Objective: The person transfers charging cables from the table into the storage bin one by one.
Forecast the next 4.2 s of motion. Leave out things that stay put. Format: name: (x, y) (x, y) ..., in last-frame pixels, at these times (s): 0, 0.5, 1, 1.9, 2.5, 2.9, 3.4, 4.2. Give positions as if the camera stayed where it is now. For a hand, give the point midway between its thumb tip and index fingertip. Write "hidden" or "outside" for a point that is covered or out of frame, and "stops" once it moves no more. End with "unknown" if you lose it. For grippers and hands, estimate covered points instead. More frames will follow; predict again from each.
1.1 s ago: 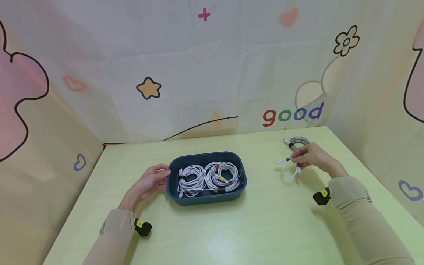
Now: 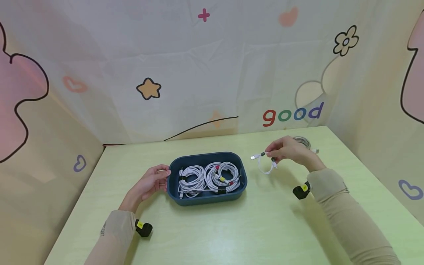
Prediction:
small white looped cable: (266, 163) (255, 162) (241, 165) (225, 174) stops
grey coiled cable with black ties: (300, 144) (300, 144) (300, 144) (300, 144) (297, 143) (297, 148) (297, 151) (297, 154)
right hand: (265, 153) (256, 152) (242, 155) (267, 142) (293, 141) (299, 147) (302, 153) (300, 148)

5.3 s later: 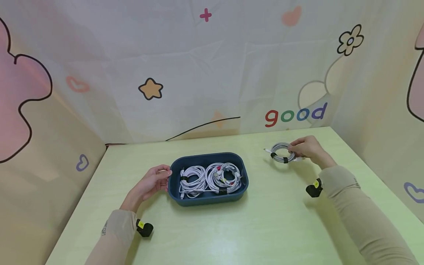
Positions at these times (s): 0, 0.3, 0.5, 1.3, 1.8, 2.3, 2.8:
grey coiled cable with black ties: (283, 152) (278, 150) (274, 149) (254, 150) (242, 153) (228, 156) (214, 159)
right hand: (286, 147) (280, 144) (277, 143) (258, 144) (246, 146) (234, 148) (221, 151)

